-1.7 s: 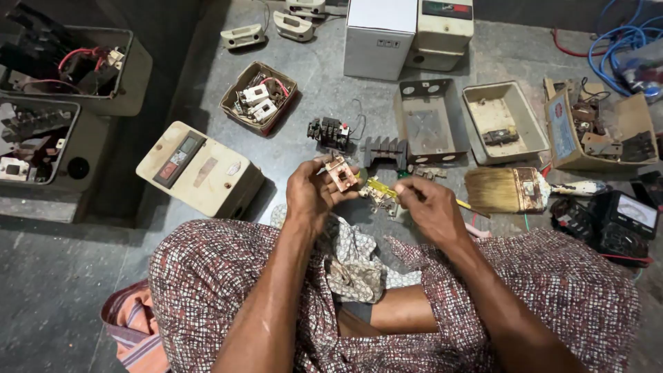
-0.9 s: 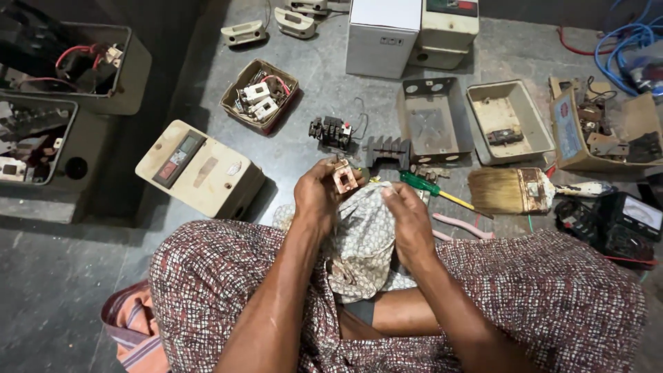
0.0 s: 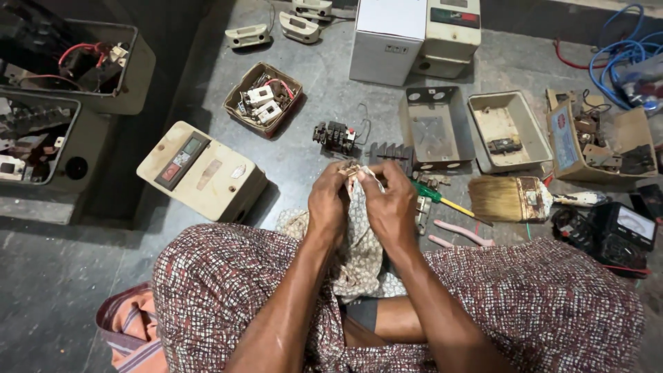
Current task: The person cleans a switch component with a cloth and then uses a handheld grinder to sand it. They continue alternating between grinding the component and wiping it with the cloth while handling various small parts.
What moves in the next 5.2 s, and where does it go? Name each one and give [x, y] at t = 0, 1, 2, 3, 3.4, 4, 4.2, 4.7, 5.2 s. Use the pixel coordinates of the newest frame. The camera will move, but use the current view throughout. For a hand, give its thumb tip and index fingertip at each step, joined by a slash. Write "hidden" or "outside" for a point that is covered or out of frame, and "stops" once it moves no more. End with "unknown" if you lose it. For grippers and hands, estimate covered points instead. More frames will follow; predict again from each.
small white switch component: [352, 172] [346, 168] [344, 175] [347, 177] [345, 176] [337, 172] [337, 170] stops
white patterned cloth: [357, 243] [355, 240] [354, 243] [348, 251] [347, 255] [360, 235] [354, 238] stops
left hand: [338, 176]/[355, 165] [331, 169]/[346, 158] [323, 167]/[340, 146] [329, 169]/[341, 150] [326, 169]/[339, 150] [318, 164]/[334, 144] [326, 167]/[333, 145] stops
right hand: [364, 175]/[367, 179] [360, 172]/[364, 174] [357, 188]/[360, 180] [350, 201]/[344, 189] [343, 204]/[339, 190] [383, 193]/[378, 188] [364, 184]/[364, 179] [356, 183]/[359, 183] [357, 178]/[360, 173]

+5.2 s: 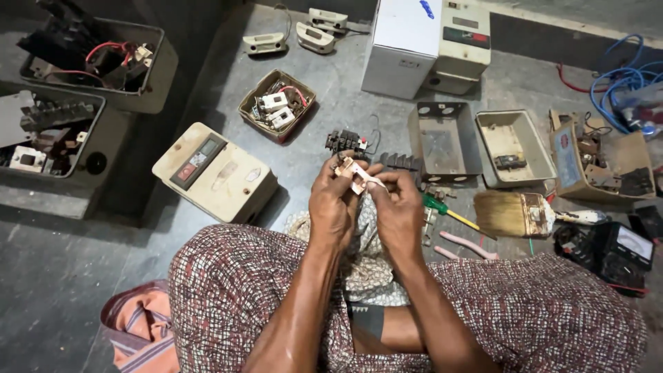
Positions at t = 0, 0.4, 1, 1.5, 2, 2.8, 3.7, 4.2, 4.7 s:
small white switch component: [353, 174] [359, 183] [359, 174] [357, 177] [357, 179] [369, 176] [359, 173] [365, 173] [364, 174]
white patterned cloth: [364, 247] [368, 239] [364, 259] [366, 263] [377, 242] [373, 244] [363, 248] [375, 240] [373, 240]
left hand: [348, 174]/[351, 155] [335, 167]/[360, 154] [321, 163]/[352, 160] [318, 163]/[363, 160] [330, 172]/[355, 152] [370, 177]/[363, 154] [360, 177]/[352, 160] [353, 171]/[358, 156] [354, 168]/[351, 156]
right hand: [372, 186]/[375, 182] [381, 172]/[385, 167] [360, 179]/[369, 179] [358, 193]/[369, 192] [399, 191]/[389, 192] [385, 185]/[391, 181] [374, 182]/[376, 184] [409, 170]/[405, 180] [410, 186]/[401, 185]

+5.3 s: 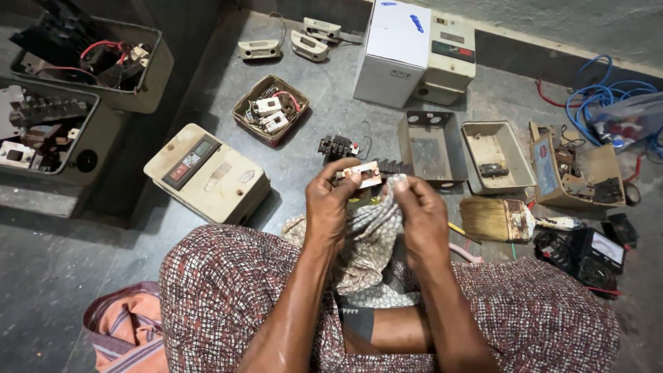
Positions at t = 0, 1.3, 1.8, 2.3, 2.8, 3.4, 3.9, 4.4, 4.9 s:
left hand: [360, 177]/[358, 162] [362, 184]/[360, 169] [359, 181]/[361, 176] [360, 174]/[361, 176] [356, 179]/[358, 163] [359, 184]/[362, 172] [357, 183]/[360, 172] [344, 176]/[356, 168] [346, 170]/[355, 176]
right hand: [397, 184]/[389, 184] [383, 166]/[386, 166] [383, 168]/[385, 165] [383, 176]/[385, 175] [364, 180]/[368, 177] [374, 162]/[382, 165] [372, 161]/[379, 168] [387, 190]/[389, 193] [382, 186]/[385, 179]

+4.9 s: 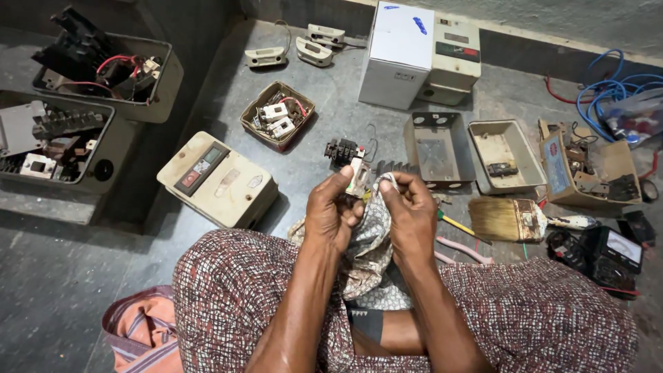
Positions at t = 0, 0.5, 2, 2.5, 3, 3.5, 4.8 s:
small white switch component: [358, 177] [357, 185] [362, 189] [360, 179] [376, 183] [366, 176] [327, 176]
white patterned cloth: [368, 243] [359, 249] [362, 245] [367, 248] [370, 274] stops
green grinding disc with yellow label: hidden hidden hidden hidden [381, 195] [381, 195] [339, 214]
left hand: [347, 169]/[356, 175] [347, 172]/[356, 180] [353, 177]/[363, 185] [343, 168]/[358, 169] [366, 177]/[372, 176] [364, 173]/[364, 175] [318, 170]/[324, 183]
right hand: [383, 184]/[386, 178] [362, 181]/[368, 178] [372, 159]/[379, 167] [378, 205]/[372, 206] [379, 230]/[376, 221] [460, 218]/[456, 213] [358, 220]/[354, 222]

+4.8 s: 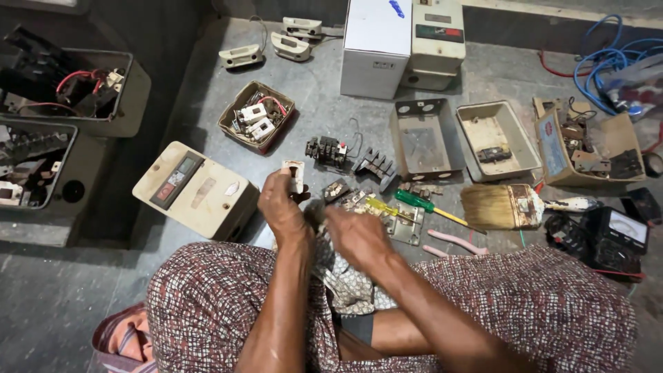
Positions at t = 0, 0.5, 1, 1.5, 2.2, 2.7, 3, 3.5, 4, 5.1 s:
small white switch component: [293, 176] [318, 174] [344, 175] [339, 185] [321, 185] [314, 183] [314, 185] [319, 190] stops
green grinding disc with yellow label: [314, 213] [352, 200] [400, 182] [372, 174] [354, 179] [342, 192] [340, 196] [351, 189] [355, 187] [348, 203]
left hand: [283, 171]/[291, 184] [309, 168]/[321, 168] [335, 174]/[343, 171] [317, 164]/[330, 162] [309, 166]/[309, 163] [303, 165]/[305, 168] [304, 167]/[305, 170] [309, 169]/[308, 169] stops
right hand: [334, 218]/[332, 220] [324, 253]/[323, 252] [398, 184]/[399, 170] [364, 174]/[369, 164] [345, 182]/[368, 172] [332, 193]/[360, 153] [331, 199]/[355, 157] [338, 188]/[366, 153] [345, 185]/[368, 153] [341, 204]/[365, 169]

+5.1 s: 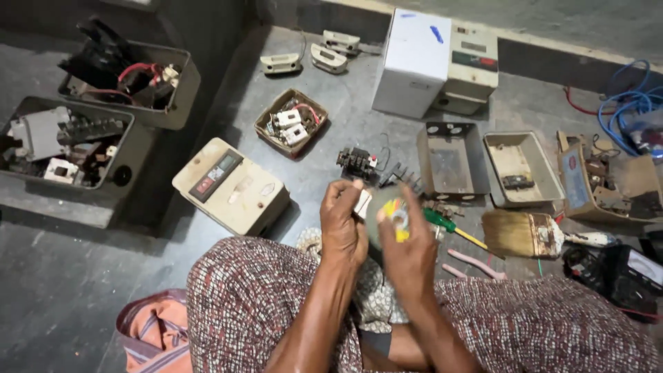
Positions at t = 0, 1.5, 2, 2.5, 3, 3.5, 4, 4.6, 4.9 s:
green grinding disc with yellow label: [392, 218] [390, 220] [419, 209] [400, 218] [389, 229] [389, 237] stops
left hand: [356, 183]/[353, 185] [359, 188]/[356, 191] [355, 184]/[354, 190] [361, 193]/[364, 179] [343, 190]/[354, 175] [354, 189]/[363, 181] [359, 189]/[366, 183] [358, 189]/[368, 186] [362, 188]/[370, 186]
right hand: [384, 218]/[408, 187] [382, 215]/[404, 186] [416, 200]/[437, 178] [395, 211]/[405, 188] [383, 224]/[397, 195] [382, 228]/[401, 193] [391, 227]/[411, 199] [387, 231]/[408, 201] [392, 231]/[411, 204]

